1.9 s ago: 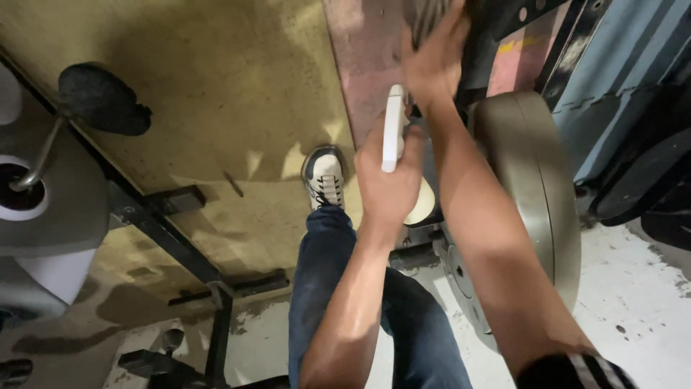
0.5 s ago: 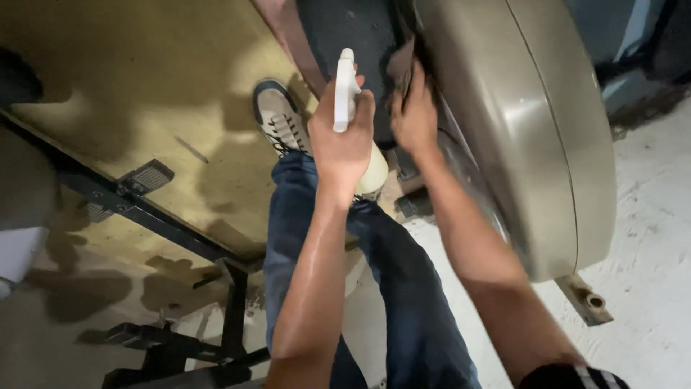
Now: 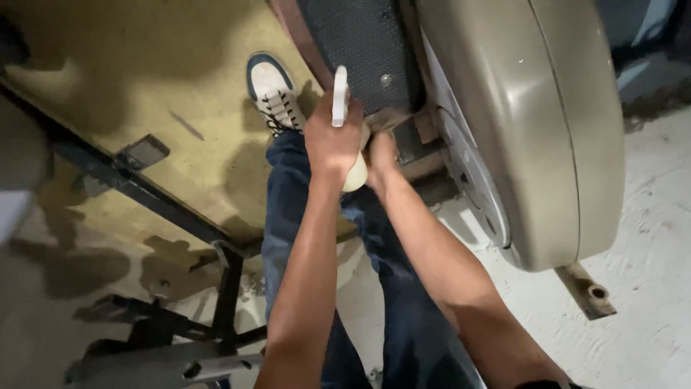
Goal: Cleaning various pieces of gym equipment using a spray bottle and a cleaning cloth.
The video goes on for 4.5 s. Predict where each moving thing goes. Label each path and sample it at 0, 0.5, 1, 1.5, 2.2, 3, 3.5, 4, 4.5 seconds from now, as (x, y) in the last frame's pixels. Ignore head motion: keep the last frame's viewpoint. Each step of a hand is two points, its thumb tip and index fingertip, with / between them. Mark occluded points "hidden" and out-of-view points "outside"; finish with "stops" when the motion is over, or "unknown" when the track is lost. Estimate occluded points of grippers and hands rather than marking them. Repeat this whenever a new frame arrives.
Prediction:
white spray bottle: (347, 130) (355, 114) (348, 147) (315, 106) (289, 84) (295, 81) (301, 76) (297, 71) (281, 69)
brown patterned cleaning cloth: (387, 121) (424, 131) (365, 17) (353, 13) outside outside outside outside (361, 13)
left hand: (355, 101)/(347, 89) (359, 81)/(352, 80) (356, 121)/(344, 108) (320, 78)/(311, 63) (293, 55)/(280, 45) (298, 50)/(291, 52) (308, 47)/(297, 37) (302, 43)/(290, 23) (287, 40)/(279, 35)
right hand: (382, 117)/(384, 104) (437, 134)/(435, 117) (377, 43)/outside (328, 57)/(313, 15) (317, 18)/outside (354, 4)/outside outside (301, 13)/outside (345, 39)/outside

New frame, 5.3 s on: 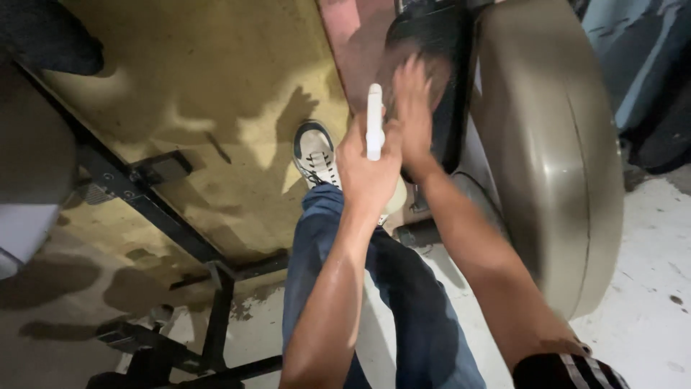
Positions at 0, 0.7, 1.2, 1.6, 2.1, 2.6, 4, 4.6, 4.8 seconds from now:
white spray bottle: (380, 146) (394, 151) (393, 168) (395, 174) (397, 178) (403, 193) (426, 201) (425, 246) (422, 254)
brown patterned cleaning cloth: (416, 76) (413, 116) (426, 127) (425, 101) (404, 105) (396, 129) (421, 148) (447, 236) (437, 219)
left hand: (392, 125)/(382, 110) (405, 135)/(398, 121) (406, 148)/(398, 134) (410, 154)/(401, 139) (407, 161)/(401, 149) (417, 174)/(410, 157) (436, 192)/(437, 171) (443, 235)/(434, 222) (439, 246)/(434, 227)
right hand: (397, 102)/(401, 66) (387, 139)/(398, 104) (422, 140)/(443, 109) (423, 121)/(440, 85) (390, 124)/(394, 92) (381, 155)/(384, 126) (406, 167)/(434, 149) (444, 249)/(452, 238) (432, 232)/(449, 216)

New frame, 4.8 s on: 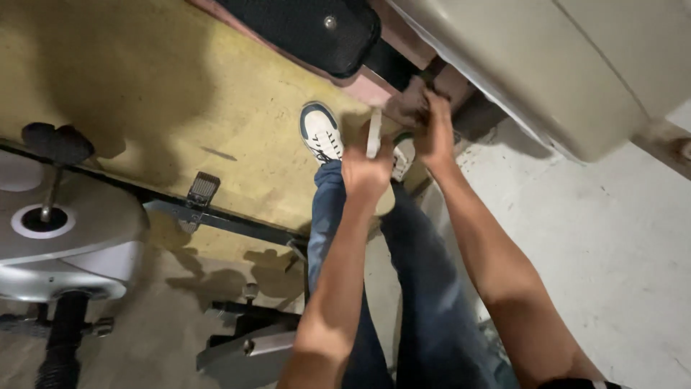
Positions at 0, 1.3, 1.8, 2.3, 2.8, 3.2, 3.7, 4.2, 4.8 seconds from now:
white spray bottle: (376, 155) (396, 127) (398, 129) (371, 130) (339, 129) (329, 125) (331, 134) (343, 143) (366, 142)
brown patterned cleaning cloth: (412, 103) (405, 51) (420, 84) (428, 98) (403, 8) (393, 35) (402, 48) (411, 62) (411, 37)
left hand: (386, 135)/(377, 117) (403, 116)/(393, 94) (409, 117)/(394, 93) (379, 108)/(366, 90) (339, 105)/(328, 94) (327, 104)/(316, 92) (330, 112)/(322, 99) (345, 121)/(342, 111) (374, 125)/(371, 120)
right hand: (418, 121)/(424, 91) (365, 78)/(374, 47) (415, 97)/(422, 93) (402, 111)/(394, 91) (382, 35)/outside (405, 68)/(392, 29) outside (423, 93)/(399, 56) (419, 65)/(416, 41)

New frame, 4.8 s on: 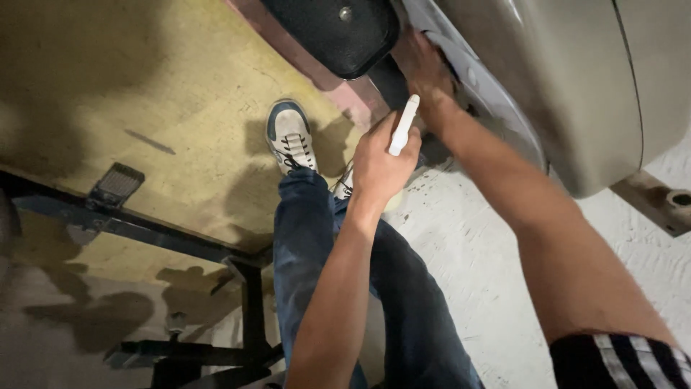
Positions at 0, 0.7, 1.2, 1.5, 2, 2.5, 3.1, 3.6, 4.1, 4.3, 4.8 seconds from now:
white spray bottle: (398, 146) (406, 154) (399, 161) (421, 206) (570, 238) (611, 234) (531, 175) (499, 206) (541, 217) (570, 212) (559, 218)
brown patterned cleaning cloth: (416, 52) (453, 86) (510, 142) (517, 173) (533, 201) (498, 195) (471, 158) (438, 193) (489, 139) (476, 125) (444, 97)
left hand: (414, 129)/(407, 123) (423, 135)/(416, 125) (420, 145)/(416, 138) (446, 185)/(441, 171) (598, 223)/(594, 202) (629, 223)/(625, 199) (538, 184)/(525, 168) (500, 219)/(499, 199) (537, 226)/(542, 198) (559, 226)/(564, 194) (549, 232)/(539, 209)
right hand: (420, 80)/(419, 57) (448, 108)/(443, 72) (493, 158)/(492, 120) (495, 195)/(498, 161) (552, 207)/(546, 196) (537, 189)/(538, 185) (481, 158)/(469, 150) (443, 205)/(443, 194) (503, 164)/(479, 144) (491, 101)/(480, 108) (451, 122)/(450, 99)

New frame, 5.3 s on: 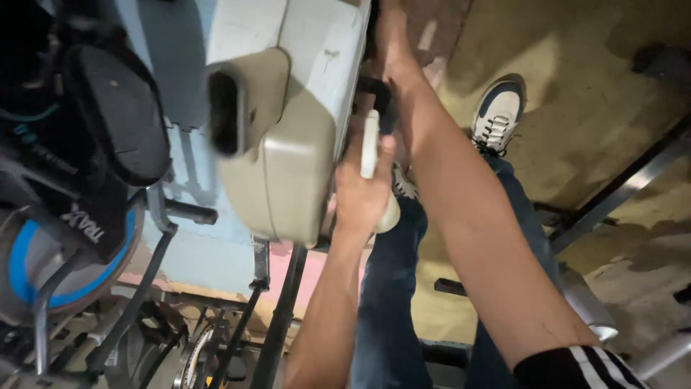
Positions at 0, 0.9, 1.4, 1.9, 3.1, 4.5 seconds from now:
white spray bottle: (375, 168) (370, 157) (395, 131) (410, 90) (422, 102) (278, 204)
brown patterned cleaning cloth: (373, 32) outside (390, 1) hidden outside (271, 113)
left hand: (390, 140)/(377, 129) (392, 115)/(371, 90) (416, 93)/(396, 79) (416, 55)/(409, 47) (427, 65)/(422, 64) (252, 177)/(201, 130)

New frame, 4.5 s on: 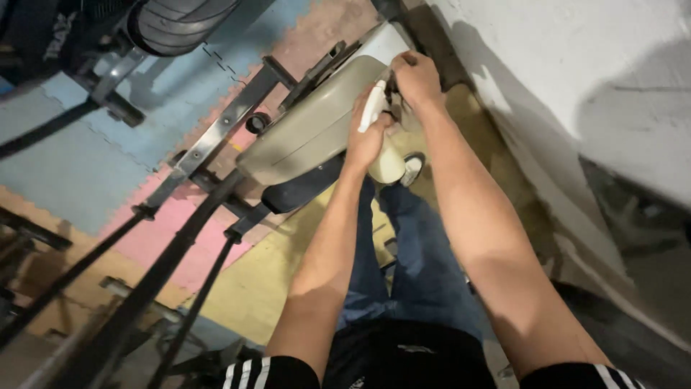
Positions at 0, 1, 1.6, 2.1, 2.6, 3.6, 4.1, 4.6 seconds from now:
white spray bottle: (380, 135) (388, 146) (415, 172) (424, 178) (421, 193) outside outside outside
brown patterned cleaning cloth: (397, 99) (403, 118) (433, 145) (443, 159) (448, 159) (316, 336) outside outside
left hand: (381, 117)/(370, 84) (386, 129)/(385, 103) (415, 155)/(416, 131) (430, 162)/(429, 138) (430, 178)/(417, 145) outside outside outside
right hand: (393, 59)/(391, 61) (398, 83)/(395, 86) (428, 114)/(423, 116) (444, 128)/(439, 128) (442, 128)/(454, 113) (261, 354)/(257, 328) outside outside

